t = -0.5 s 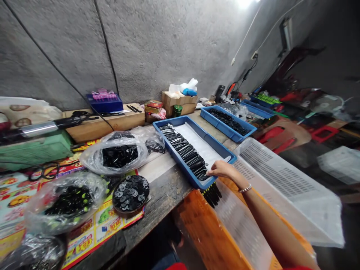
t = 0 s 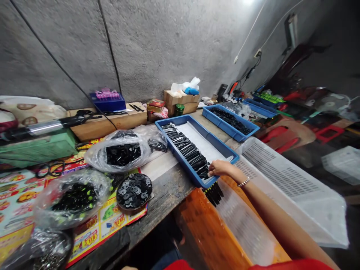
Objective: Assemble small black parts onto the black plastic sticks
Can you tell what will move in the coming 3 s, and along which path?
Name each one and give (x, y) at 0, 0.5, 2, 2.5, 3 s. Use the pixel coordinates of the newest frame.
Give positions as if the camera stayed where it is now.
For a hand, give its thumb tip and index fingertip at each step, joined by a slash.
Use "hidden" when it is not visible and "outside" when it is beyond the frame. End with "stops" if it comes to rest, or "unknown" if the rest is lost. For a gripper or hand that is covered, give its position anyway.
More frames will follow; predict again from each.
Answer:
black plastic handle stick: hidden outside outside outside (119, 242)
thin black plastic stick: (207, 175) (206, 172) (142, 255) (139, 261) (164, 244)
right hand: (207, 174)/(212, 174) (215, 171)/(215, 173) (142, 243)/(145, 248) (143, 245)/(144, 249) (163, 221)/(160, 233)

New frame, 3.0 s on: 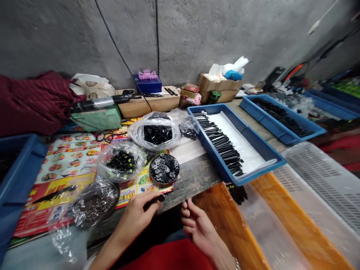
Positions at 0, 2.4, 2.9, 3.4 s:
black plastic handle stick: (152, 202) (155, 201) (150, 186) (156, 170)
thin black plastic stick: (189, 218) hidden hidden (200, 209)
left hand: (159, 201)/(165, 197) (156, 203)/(166, 199) (150, 186)/(159, 182) (154, 171)/(161, 166)

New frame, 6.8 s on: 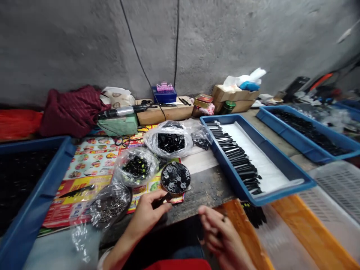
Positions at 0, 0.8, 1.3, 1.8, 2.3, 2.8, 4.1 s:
black plastic handle stick: (160, 201) (161, 216) (166, 218) (157, 216) (161, 234) (161, 234) (159, 229)
thin black plastic stick: (222, 225) (196, 239) (193, 234) (191, 230) (179, 263) (179, 264) (193, 251)
left hand: (171, 204)/(172, 205) (170, 219)/(172, 224) (178, 222)/(180, 222) (171, 220)/(171, 221) (167, 251)/(171, 249) (170, 255)/(170, 251) (172, 236)/(169, 237)
right hand: (203, 210)/(196, 212) (182, 218)/(178, 224) (181, 216)/(181, 227) (190, 229)/(182, 217) (185, 263)/(170, 254) (186, 265)/(171, 255) (188, 235)/(182, 233)

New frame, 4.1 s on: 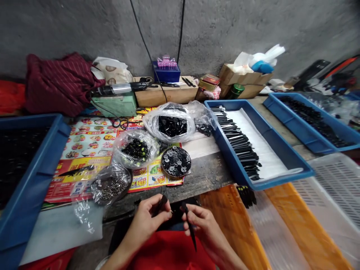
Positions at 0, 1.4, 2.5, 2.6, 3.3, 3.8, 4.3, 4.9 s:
black plastic handle stick: (159, 207) (163, 209) (157, 202) (158, 201) (157, 200) (169, 209) (171, 213) (169, 221)
thin black plastic stick: (190, 227) (185, 232) (182, 214) (183, 215) (185, 220) (182, 218) (179, 222) (179, 231)
left hand: (171, 214)/(168, 214) (167, 208)/(172, 209) (169, 203)/(170, 204) (170, 204)/(171, 204) (167, 202)/(158, 207) (169, 215)/(168, 208) (172, 219)/(171, 216) (168, 215)/(167, 217)
right hand: (186, 213)/(180, 211) (180, 222)/(173, 218) (175, 214)/(170, 212) (175, 214)/(170, 212) (178, 206)/(173, 211) (177, 205)/(172, 206) (177, 206)/(171, 212) (170, 215)/(169, 228)

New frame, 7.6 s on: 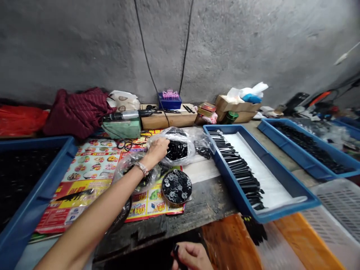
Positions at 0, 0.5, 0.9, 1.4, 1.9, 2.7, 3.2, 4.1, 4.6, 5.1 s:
black plastic handle stick: hidden (193, 261) (194, 264) (179, 266) outside outside (166, 265) (163, 258) (163, 258) (162, 263)
thin black plastic stick: hidden (194, 263) (194, 266) (180, 269) outside outside (166, 265) (163, 258) (163, 258) (162, 263)
small black plastic part: hidden hidden (172, 203) (171, 247) (172, 256) outside (160, 260) (158, 251) (159, 251) (157, 255)
left hand: (171, 146)/(170, 145) (169, 149)/(173, 146) (176, 209)/(176, 206) (174, 244)/(173, 242) (172, 258)/(172, 255) outside (114, 230)/(120, 225) (111, 219)/(108, 220) (155, 263)/(151, 264) (151, 262)/(148, 266)

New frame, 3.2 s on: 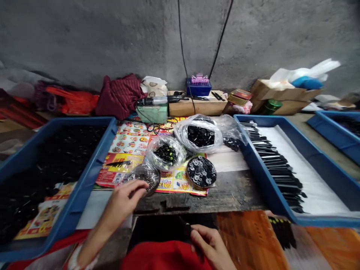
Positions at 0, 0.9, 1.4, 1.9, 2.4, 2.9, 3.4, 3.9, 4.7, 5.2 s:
black plastic handle stick: (190, 229) (188, 223) (187, 223) (187, 226) (186, 230) (186, 236) (187, 243) (188, 237) (188, 236) (192, 228)
thin black plastic stick: (190, 229) (188, 223) (187, 223) (187, 226) (186, 230) (186, 236) (187, 243) (188, 237) (188, 236) (192, 228)
small black plastic part: (184, 224) (183, 217) (184, 217) (183, 219) (182, 224) (182, 228) (184, 242) (185, 235) (186, 234) (187, 222)
left hand: (149, 192)/(153, 190) (147, 184)/(144, 184) (181, 225)/(178, 224) (178, 224)/(175, 225) (180, 230)/(182, 215) (181, 231)/(180, 224) (180, 240)/(189, 238) (180, 232)/(187, 235) (183, 234)/(190, 235) (186, 231)/(190, 229)
right hand: (190, 229)/(187, 245) (187, 223)/(181, 232) (188, 227)/(182, 222) (191, 234)/(184, 218) (186, 236)/(181, 244) (182, 236)/(176, 251) (188, 245)/(190, 267) (191, 242)/(186, 255) (191, 234)/(192, 253) (191, 230)/(184, 231)

